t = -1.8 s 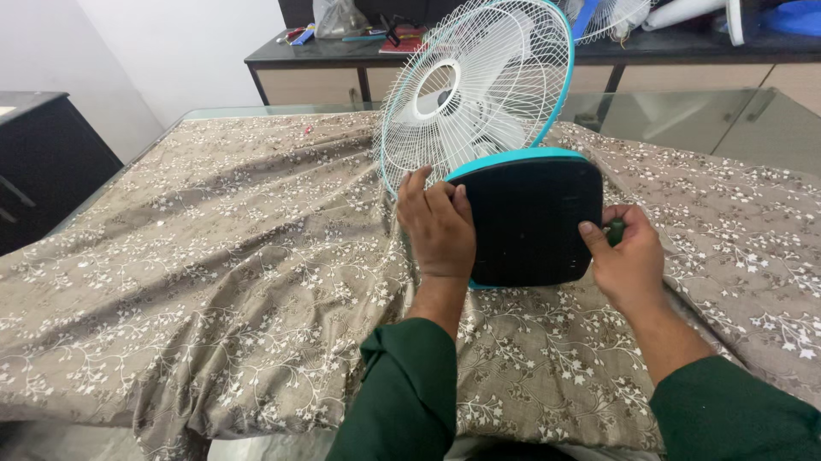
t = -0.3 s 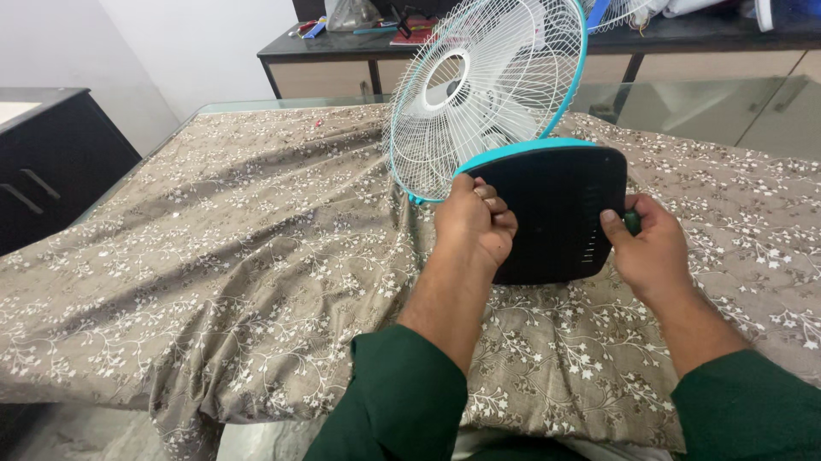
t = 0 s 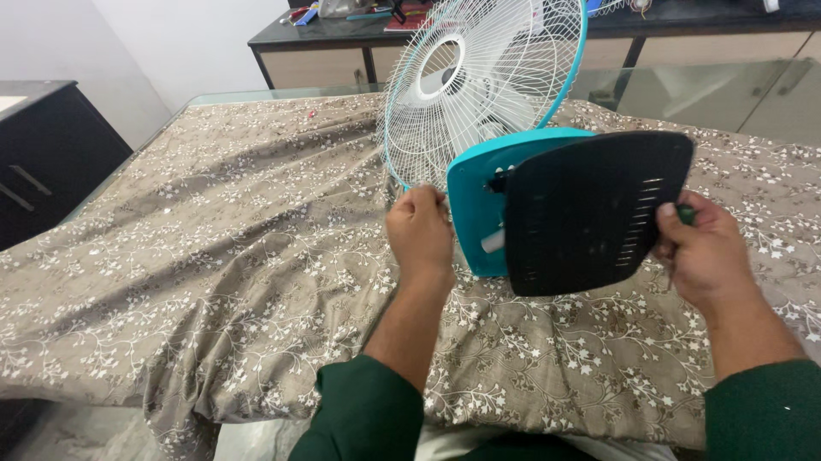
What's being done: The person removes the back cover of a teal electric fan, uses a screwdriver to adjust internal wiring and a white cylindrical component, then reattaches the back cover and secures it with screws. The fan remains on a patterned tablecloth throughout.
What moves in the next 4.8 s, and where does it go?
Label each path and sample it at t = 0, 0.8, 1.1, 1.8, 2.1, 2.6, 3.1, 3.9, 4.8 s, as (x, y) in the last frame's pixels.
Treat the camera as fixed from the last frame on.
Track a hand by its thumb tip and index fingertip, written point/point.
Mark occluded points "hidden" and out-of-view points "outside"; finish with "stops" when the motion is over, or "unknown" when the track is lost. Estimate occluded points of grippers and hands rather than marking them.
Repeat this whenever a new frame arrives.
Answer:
black plastic base cover: (593, 211) (677, 299) stops
green-handled screwdriver: (685, 214) (732, 276) (614, 274) (558, 253) (568, 263) (553, 261) (522, 281) (531, 267) (535, 266)
white cylindrical capacitor: (493, 241) (512, 232) (524, 228) (518, 235) (512, 236) stops
left hand: (429, 185)/(443, 203) (510, 259)/(494, 232) (525, 243)/(512, 238) (529, 246)/(519, 234) (520, 246)/(510, 228) (511, 242)/(506, 217) (512, 245)/(507, 219) (514, 244)/(509, 222) (518, 247)/(513, 222)
right hand: (660, 205)/(654, 204) (686, 268)/(708, 267) (575, 276)/(586, 271) (532, 248)/(538, 244) (558, 259)/(547, 251) (573, 274)/(575, 277) (532, 296)/(524, 292) (536, 271)/(533, 277) (526, 271)/(535, 279)

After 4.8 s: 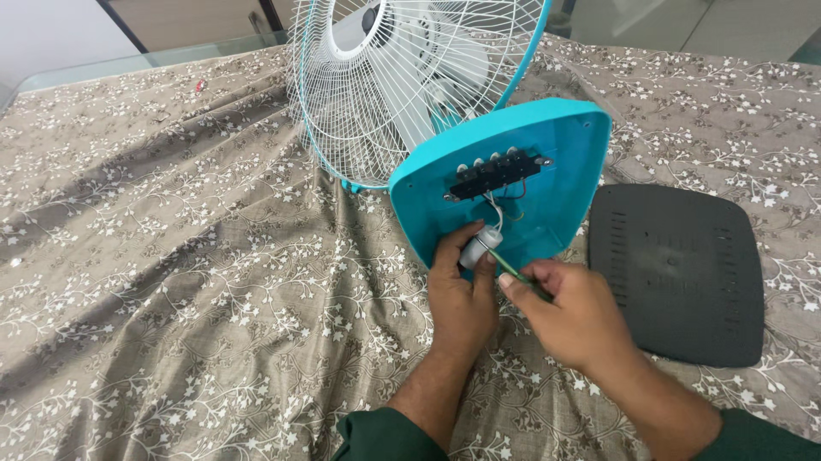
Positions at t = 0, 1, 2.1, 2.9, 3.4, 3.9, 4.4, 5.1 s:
green-handled screwdriver: (516, 273) (508, 288) (522, 264) (507, 286) (505, 276) (501, 258) (521, 273) (537, 247)
left hand: (493, 255)/(481, 224) (492, 254)/(473, 228) (496, 255)/(475, 232) (497, 255)/(477, 225) (498, 254)/(479, 228) (492, 256)/(476, 227) (496, 255)/(476, 228) (496, 254)/(457, 220)
right hand: (507, 283)/(518, 288) (518, 279)/(503, 306) (532, 278)/(530, 282) (506, 299)/(505, 289) (496, 289)/(502, 280) (509, 262)/(503, 275) (507, 274)/(516, 267) (504, 255)/(503, 258)

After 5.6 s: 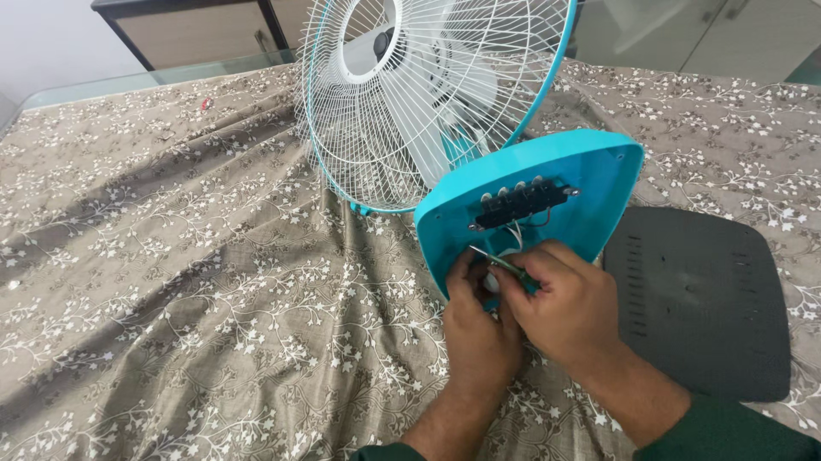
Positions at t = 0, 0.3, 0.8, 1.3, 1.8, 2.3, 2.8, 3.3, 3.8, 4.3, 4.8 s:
green-handled screwdriver: (509, 268) (499, 278) (552, 325) (535, 330) (524, 301) (539, 313) (520, 298) (561, 306) (562, 310) (566, 304) (569, 308)
white cylindrical capacitor: (498, 275) (502, 269) (513, 268) (520, 268) (517, 263) (518, 262) (519, 264) (521, 265) (512, 274) stops
left hand: (508, 282)/(470, 250) (511, 290)/(468, 250) (518, 284)/(485, 245) (504, 279)/(498, 243) (512, 279)/(501, 249) (509, 276)/(503, 253) (511, 280)/(503, 254) (514, 277)/(488, 265) (526, 293)/(493, 277) (508, 273)/(509, 274) (505, 269)/(508, 275)
right hand: (498, 268)/(509, 259) (511, 281)/(504, 268) (551, 303)/(534, 315) (539, 323)/(511, 323) (535, 319)/(514, 321) (527, 315)/(539, 303) (527, 314)/(516, 318) (546, 308)/(548, 307) (546, 313)/(537, 306) (550, 315)/(544, 309) (548, 316)/(544, 312)

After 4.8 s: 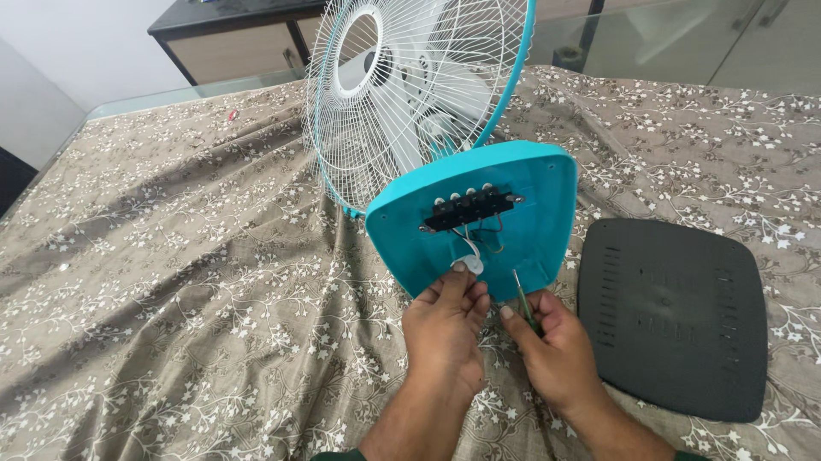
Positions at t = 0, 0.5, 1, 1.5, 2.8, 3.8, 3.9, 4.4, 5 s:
left hand: (460, 266)/(465, 272) (457, 266)/(462, 271) (457, 264)/(462, 271) (452, 260)/(463, 269) (443, 254)/(475, 253) (455, 263)/(465, 271) (455, 261)/(464, 267) (456, 265)/(460, 276) (448, 263)/(464, 272)

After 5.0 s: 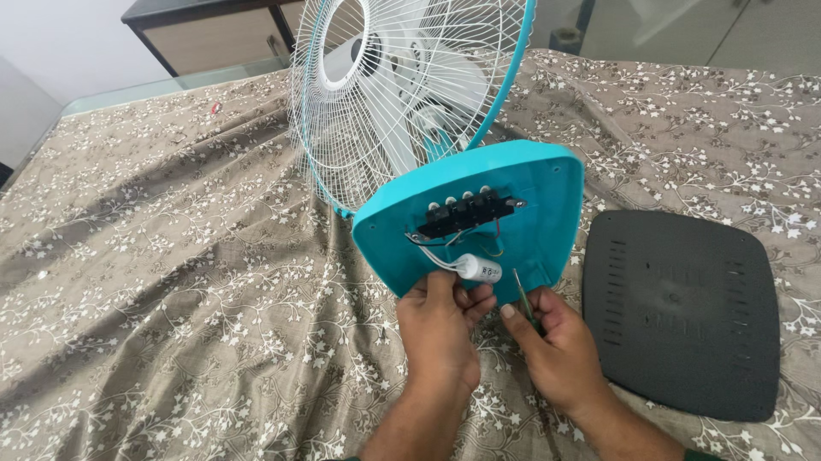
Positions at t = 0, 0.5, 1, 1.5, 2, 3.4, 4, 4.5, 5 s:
green-handled screwdriver: (527, 305) (527, 306) (529, 305) (528, 305) (528, 305) (539, 294) (534, 310) (537, 318) (531, 297)
white cylindrical capacitor: (478, 269) (479, 266) (472, 272) (470, 274) (472, 272) (489, 293) (504, 312) (526, 297) (505, 273)
left hand: (447, 268)/(464, 278) (447, 274)/(465, 280) (444, 275)/(460, 281) (447, 269)/(466, 278) (437, 282)/(466, 282) (467, 301)/(471, 320) (477, 340)/(487, 360) (477, 353)/(480, 348) (449, 279)/(463, 292)
right hand: (507, 312)/(510, 319) (508, 313)/(510, 316) (509, 311)/(510, 317) (510, 311)/(511, 316) (510, 311)/(511, 319) (525, 303)/(519, 303) (520, 329)/(507, 302) (509, 323)/(539, 278) (501, 295)/(514, 263)

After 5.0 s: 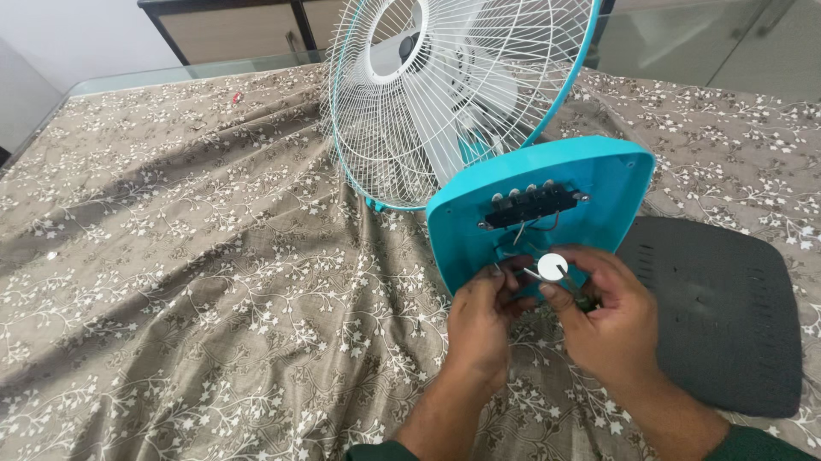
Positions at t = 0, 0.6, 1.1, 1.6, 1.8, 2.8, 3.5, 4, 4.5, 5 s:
green-handled screwdriver: (579, 292) (545, 275) (538, 271) (537, 261) stops
white cylindrical capacitor: (552, 268) (518, 256) (512, 250) (512, 247) (508, 246) (518, 248) stops
left hand: (494, 273)/(508, 285) (504, 290)/(525, 303) (503, 289)/(517, 294) (512, 293)/(519, 294) (511, 294)/(518, 295) (511, 288)/(515, 285) (509, 274)/(513, 290) (507, 270)/(511, 281) (510, 266)/(497, 285) (502, 265)/(490, 253)
right hand: (548, 289)/(561, 258) (522, 272)/(534, 242) (513, 270)/(540, 256) (512, 265)/(511, 263) (514, 261)/(504, 264) (515, 262)/(502, 258) (511, 261)/(503, 253) (511, 263)/(504, 261) (514, 263)/(509, 255) (517, 260)/(506, 258)

